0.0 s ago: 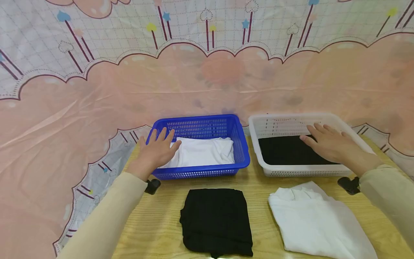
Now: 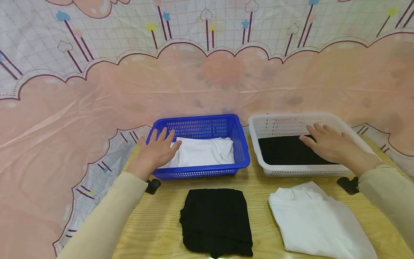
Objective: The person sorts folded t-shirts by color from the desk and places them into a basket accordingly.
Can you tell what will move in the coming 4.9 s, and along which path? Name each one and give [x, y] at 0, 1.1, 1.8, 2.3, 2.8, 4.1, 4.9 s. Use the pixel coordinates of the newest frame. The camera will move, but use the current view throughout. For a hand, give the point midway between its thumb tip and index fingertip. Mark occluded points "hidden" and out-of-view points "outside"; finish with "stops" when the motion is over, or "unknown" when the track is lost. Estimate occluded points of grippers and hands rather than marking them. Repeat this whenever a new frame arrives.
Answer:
folded black t-shirt: [216, 222] [216, 222] [216, 222] [216, 222] [216, 222] [218, 209] [217, 207]

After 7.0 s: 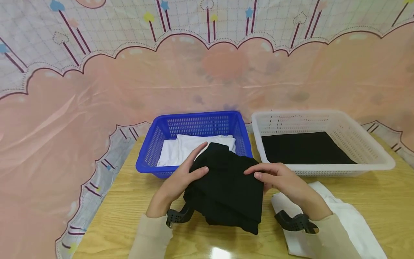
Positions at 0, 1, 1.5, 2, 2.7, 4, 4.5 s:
folded black t-shirt: [226, 187] [230, 141] [241, 128] [245, 130] [256, 132] [263, 140] [263, 141]
left hand: [203, 156] [198, 124] [206, 116] [215, 119] [227, 123] [249, 138] [248, 141]
right hand: [247, 174] [246, 142] [259, 127] [260, 130] [271, 128] [274, 135] [272, 139]

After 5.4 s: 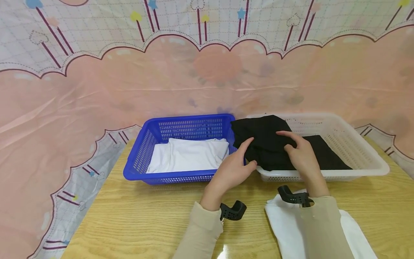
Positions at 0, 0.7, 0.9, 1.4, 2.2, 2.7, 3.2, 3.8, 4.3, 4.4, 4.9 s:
folded black t-shirt: [267, 142] [275, 142] [276, 143] [282, 143] [288, 146] [288, 147] [288, 150] [287, 151] stops
left hand: [251, 148] [262, 147] [264, 147] [269, 148] [271, 156] [270, 157] [270, 158] [268, 160] [274, 164] [276, 165] [268, 174]
right hand: [278, 138] [291, 133] [292, 134] [298, 135] [303, 138] [303, 140] [300, 142] [297, 138] [297, 133] [296, 134] [301, 151]

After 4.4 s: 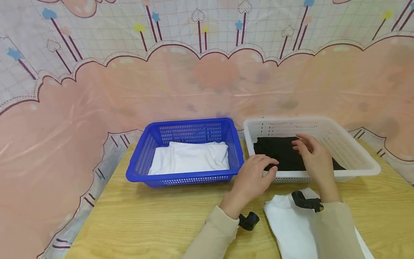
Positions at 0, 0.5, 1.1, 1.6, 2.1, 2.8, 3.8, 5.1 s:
folded white t-shirt: [307, 227] [307, 227] [307, 227] [307, 227] [307, 227] [291, 226] [273, 219] [227, 188]
left hand: [272, 166] [265, 174] [262, 199] [261, 208] [263, 216] [261, 209] [251, 184] [212, 150]
right hand: [292, 137] [295, 153] [313, 182] [320, 193] [323, 199] [301, 204] [293, 193] [267, 166]

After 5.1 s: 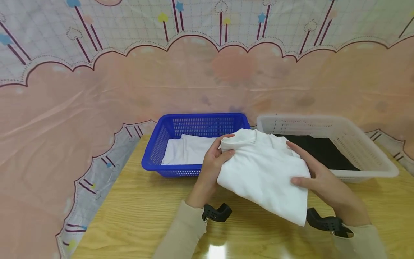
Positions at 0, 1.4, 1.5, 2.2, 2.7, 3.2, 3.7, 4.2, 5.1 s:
folded white t-shirt: [265, 172] [213, 134] [214, 134] [207, 137] [206, 140] [205, 143] [205, 144] stops
left hand: [229, 143] [175, 124] [177, 125] [185, 135] [186, 138] [190, 140] [191, 143] [192, 144] [194, 147]
right hand: [285, 161] [234, 131] [236, 132] [223, 140] [218, 143] [215, 147] [214, 149] [214, 151] [214, 153]

